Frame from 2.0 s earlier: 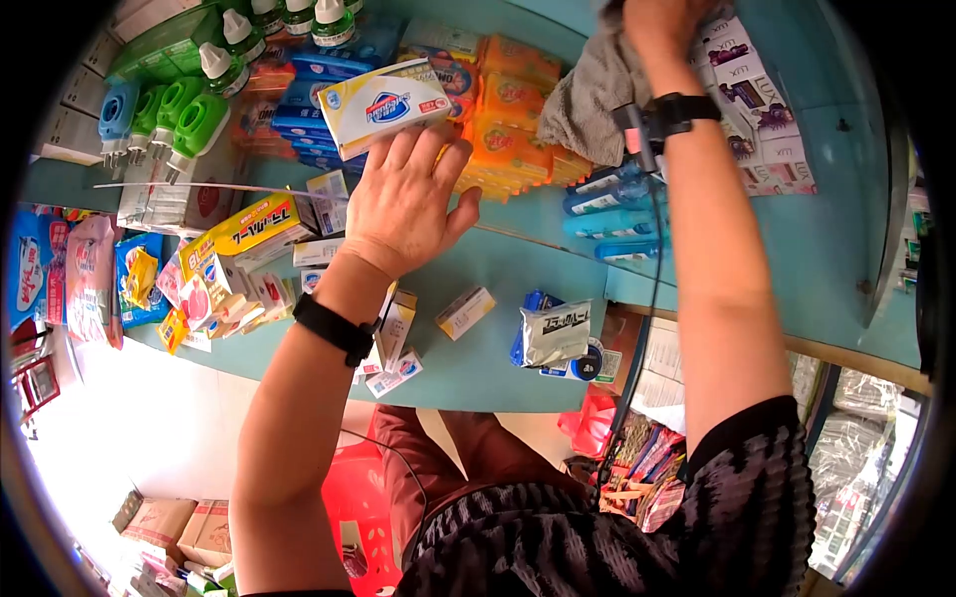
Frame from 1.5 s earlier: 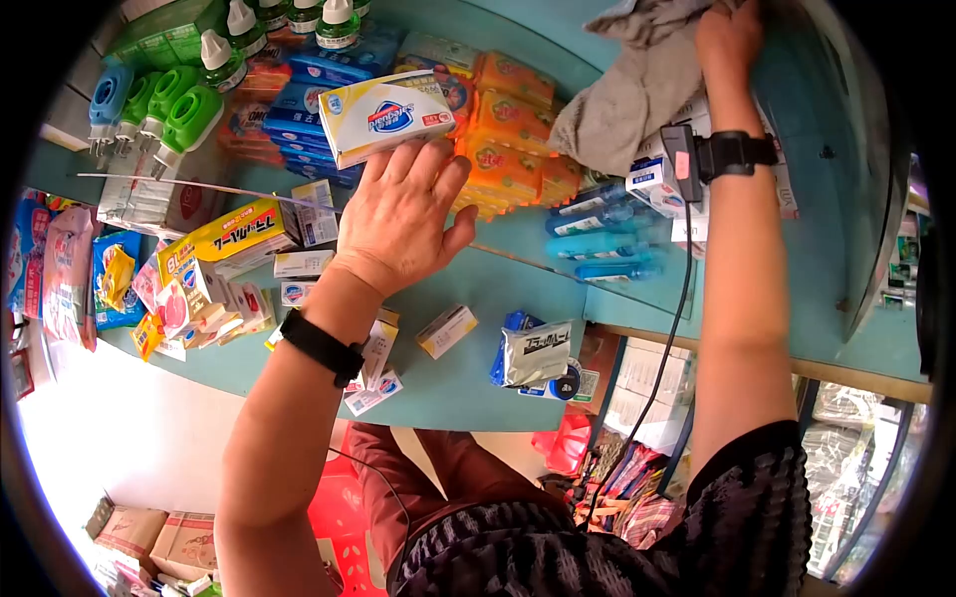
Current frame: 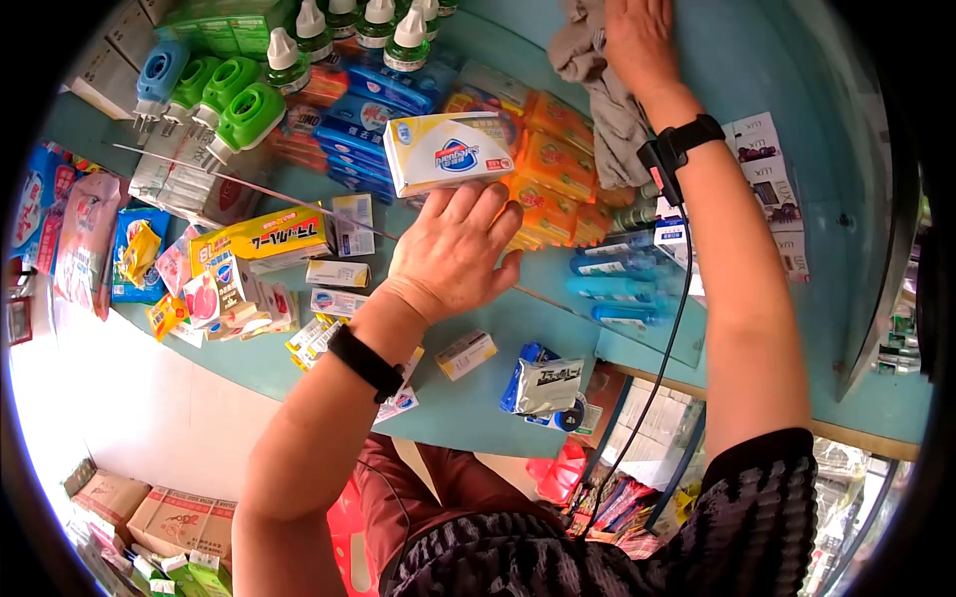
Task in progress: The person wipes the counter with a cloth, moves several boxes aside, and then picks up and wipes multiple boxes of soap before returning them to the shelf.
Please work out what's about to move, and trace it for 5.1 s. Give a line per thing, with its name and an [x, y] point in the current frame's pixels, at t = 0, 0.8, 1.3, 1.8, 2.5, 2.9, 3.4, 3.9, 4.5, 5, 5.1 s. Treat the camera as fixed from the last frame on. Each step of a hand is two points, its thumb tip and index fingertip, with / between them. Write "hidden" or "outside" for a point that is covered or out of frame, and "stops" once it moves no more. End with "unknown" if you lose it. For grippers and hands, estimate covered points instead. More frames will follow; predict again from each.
gray cleaning cloth: [605, 93] [553, 44] [605, 66] [506, 41] [527, 70] [587, 99] [598, 126] [580, 271] [638, 373] [651, 405] [680, 379]
left hand: [512, 254]/[512, 211] [513, 255]/[511, 212] [511, 255]/[508, 215] [509, 255]/[503, 216] [509, 255]/[502, 214] [512, 257]/[507, 215] [513, 258]/[511, 215] [516, 257]/[516, 213] [537, 312]/[539, 260] [650, 408]/[636, 361] [673, 369]/[651, 332]
right hand: [624, 5]/outside [559, 61]/[525, 32] outside outside [559, 53]/[544, 43] [590, 95]/[602, 70] [598, 128]/[613, 108] [601, 298]/[614, 249] [649, 379]/[630, 352] [702, 397]/[692, 349] [725, 387]/[723, 331]

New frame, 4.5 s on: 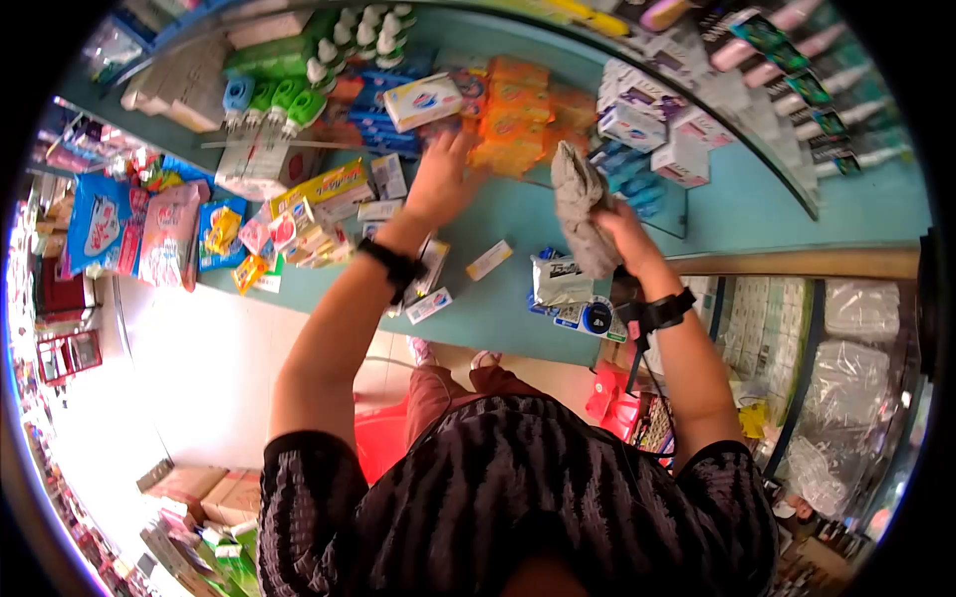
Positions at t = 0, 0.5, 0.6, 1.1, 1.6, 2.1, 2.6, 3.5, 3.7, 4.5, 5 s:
gray cleaning cloth: [583, 209] [581, 214] [603, 195] [598, 182] [602, 193] [593, 156] [584, 162] [587, 159] stops
white and yellow Safeguard soap box: [423, 101] [423, 101] [423, 101] [423, 101] [425, 96] [438, 99] [455, 151] [499, 283] [492, 280] hidden hidden
white and yellow Safeguard soap box: [488, 260] [488, 260] [488, 260] [488, 260] [488, 260] [488, 260] [488, 260] [488, 260] [488, 260] [475, 213] [448, 193]
left hand: [484, 170]/[477, 139] [564, 203]/[560, 186] [580, 177]/[573, 170] [611, 190]/[588, 175] [471, 137]/[458, 101] [440, 126]/[433, 83] [445, 151]/[454, 152] [498, 296]/[479, 284] [490, 297]/[471, 278] [482, 239]/[487, 210] [468, 215]/[466, 187]
right hand: [590, 209]/[575, 196] [621, 200]/[614, 176] [636, 187]/[636, 158] [587, 197]/[629, 155] [603, 214]/[611, 170] [592, 202]/[586, 150] stops

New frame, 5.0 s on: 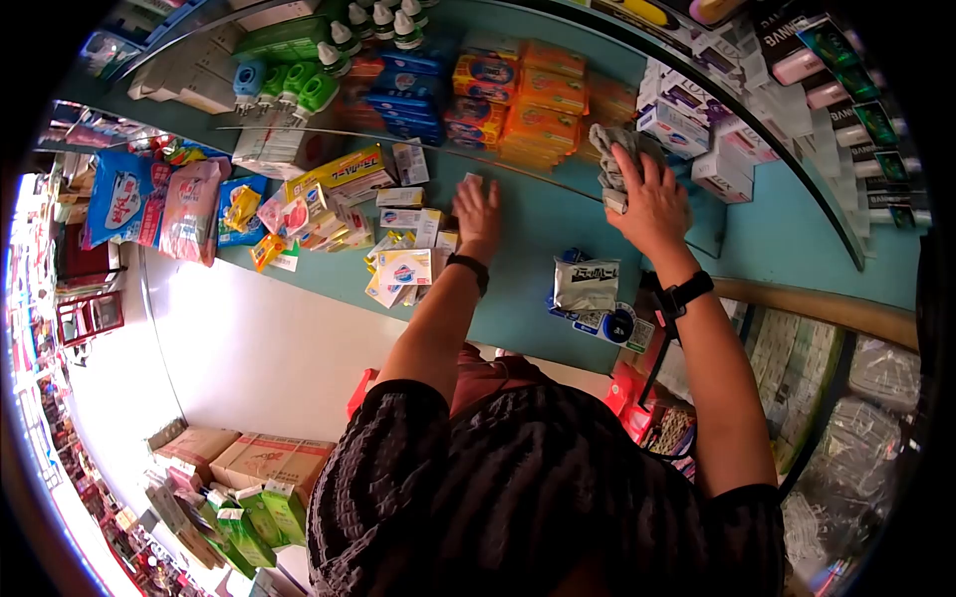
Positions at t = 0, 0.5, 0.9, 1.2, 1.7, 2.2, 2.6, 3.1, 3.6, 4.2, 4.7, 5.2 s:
gray cleaning cloth: [618, 158] [622, 163] [621, 163] [623, 164] [621, 163] [628, 183] [683, 306] [631, 349] [648, 306] [696, 343] [692, 346] [699, 365]
silver foil pouch with blue packet: [586, 285] [586, 285] [589, 279] [562, 232] [522, 196] stops
left hand: [491, 207]/[491, 178] [574, 315]/[550, 299] [577, 290]/[563, 287] [554, 245]/[545, 243] [508, 205]/[508, 210] [527, 246]/[531, 252] [599, 278]/[590, 249] [642, 358]/[637, 306] [620, 356]/[627, 309] [716, 333]/[722, 309] [669, 179]/[662, 132] [673, 158]/[666, 117]
right hand: [617, 207]/[619, 147] [618, 205]/[621, 151] [618, 207]/[620, 152] [618, 208]/[620, 151] [617, 208]/[621, 151] [626, 224]/[630, 175] [726, 287]/[699, 260] [660, 343]/[663, 308] [675, 323]/[669, 286] [747, 337]/[730, 299] [733, 356]/[720, 323] [716, 371]/[710, 341]

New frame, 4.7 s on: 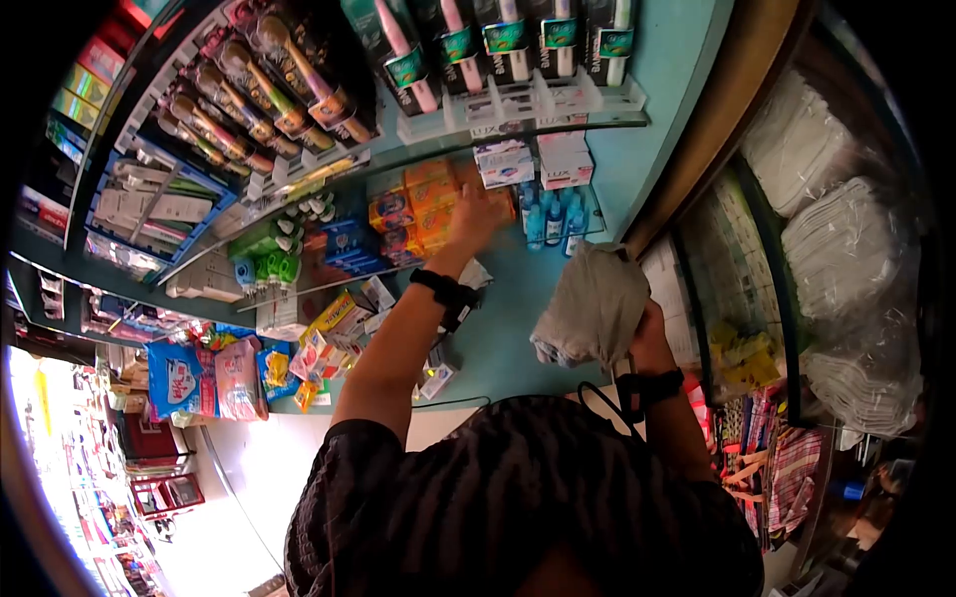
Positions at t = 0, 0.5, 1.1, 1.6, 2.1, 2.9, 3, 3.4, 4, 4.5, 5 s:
gray cleaning cloth: [592, 306] [615, 317] [599, 257] [571, 271] [561, 278] [565, 262] [570, 249] [556, 278] [566, 276] [550, 280] [562, 264]
white and blue soap box: [506, 167] [512, 167] [548, 293] [521, 284] [514, 295] [513, 262] [505, 268] [494, 258] [508, 310] [488, 276] [518, 285]
left hand: [502, 206]/[481, 179] [505, 189]/[485, 165] [562, 295]/[560, 259] [515, 310]/[504, 279] [520, 327]/[514, 289] [500, 281]/[507, 263] [495, 273]/[507, 263] [492, 268]/[510, 252] [488, 276]/[526, 280] [470, 259]/[500, 251] [492, 265]/[522, 263]
right hand: [633, 289]/[610, 274] [632, 312]/[618, 293] [570, 266]/[587, 231] [568, 248]/[557, 239] [561, 264]/[552, 249] [541, 252]/[538, 225] [530, 254]/[535, 223] [514, 296]/[525, 256] [529, 282]/[529, 247] [512, 300]/[518, 257] [543, 258]/[535, 240]

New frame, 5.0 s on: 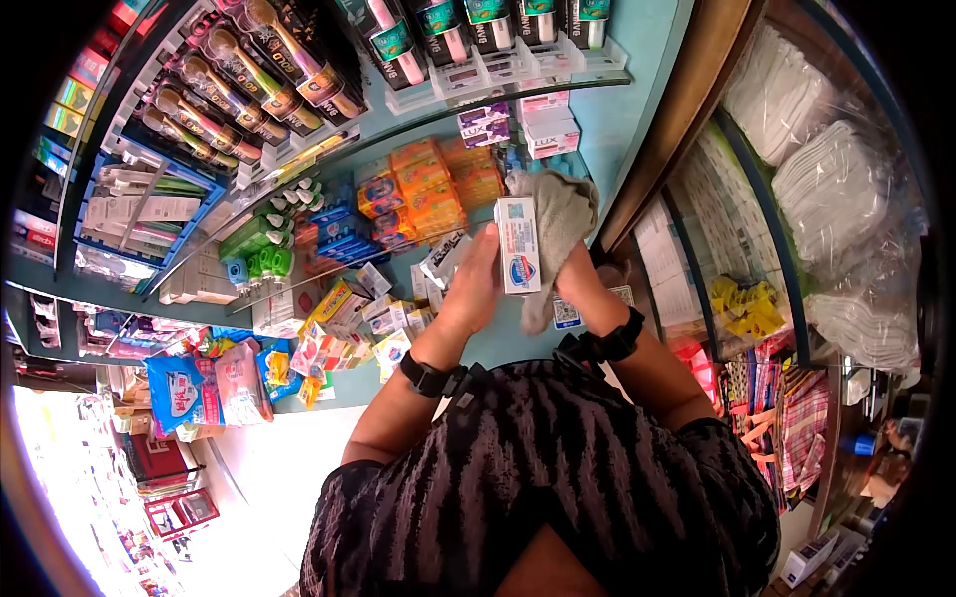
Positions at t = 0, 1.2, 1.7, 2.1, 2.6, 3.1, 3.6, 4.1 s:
gray cleaning cloth: [559, 224] [509, 261] [574, 270] [604, 264] [592, 252] [633, 271] [641, 275] [640, 247]
white and blue soap box: [518, 245] [450, 260] [464, 321] [463, 315] [467, 322] stops
left hand: [490, 227]/[519, 225] [431, 238]/[475, 229] [473, 309]/[465, 315] [479, 317]/[452, 311] [458, 245]/[447, 233] [461, 111]/[445, 93] [461, 112]/[449, 93] [520, 164]/[509, 135]
right hand: [540, 218]/[530, 203] [489, 282]/[485, 243] [584, 238]/[567, 235] [618, 239]/[598, 235] [597, 231]/[582, 226] [635, 246]/[620, 241] [650, 250]/[631, 242] [614, 227]/[626, 211]

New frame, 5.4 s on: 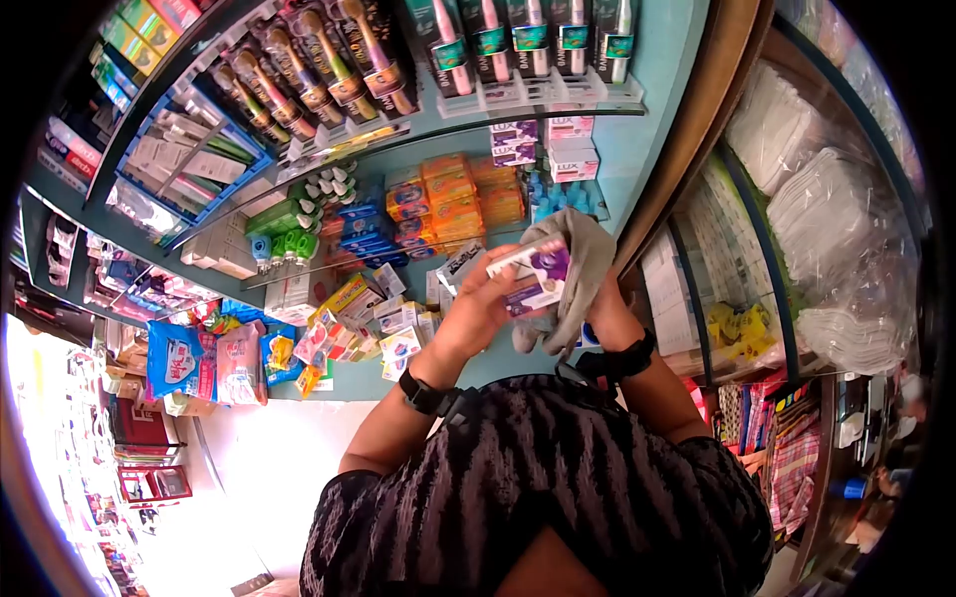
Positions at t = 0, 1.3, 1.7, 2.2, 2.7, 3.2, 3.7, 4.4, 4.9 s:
gray cleaning cloth: [580, 272] [519, 281] [536, 271] [570, 240] [554, 272] [615, 285] [644, 291] [626, 269] [660, 303]
purple and white Lux soap box: [530, 276] [455, 301] [487, 250] [525, 248] [505, 282] [480, 331] [514, 336] [509, 325] [509, 325]
left hand: [511, 268]/[521, 247] [463, 273]/[472, 258] [457, 234]/[483, 223] [501, 248]/[502, 238] [492, 281]/[489, 263] [477, 331]/[463, 322] [513, 334]/[504, 328] [490, 142]/[482, 129] [485, 100]/[476, 87]
right hand: [570, 236]/[551, 227] [510, 252]/[488, 241] [527, 245]/[507, 228] [538, 260]/[542, 226] [551, 232]/[534, 233] [628, 243]/[614, 243] [661, 253]/[649, 253] [619, 244]/[623, 251] [676, 272]/[655, 271]

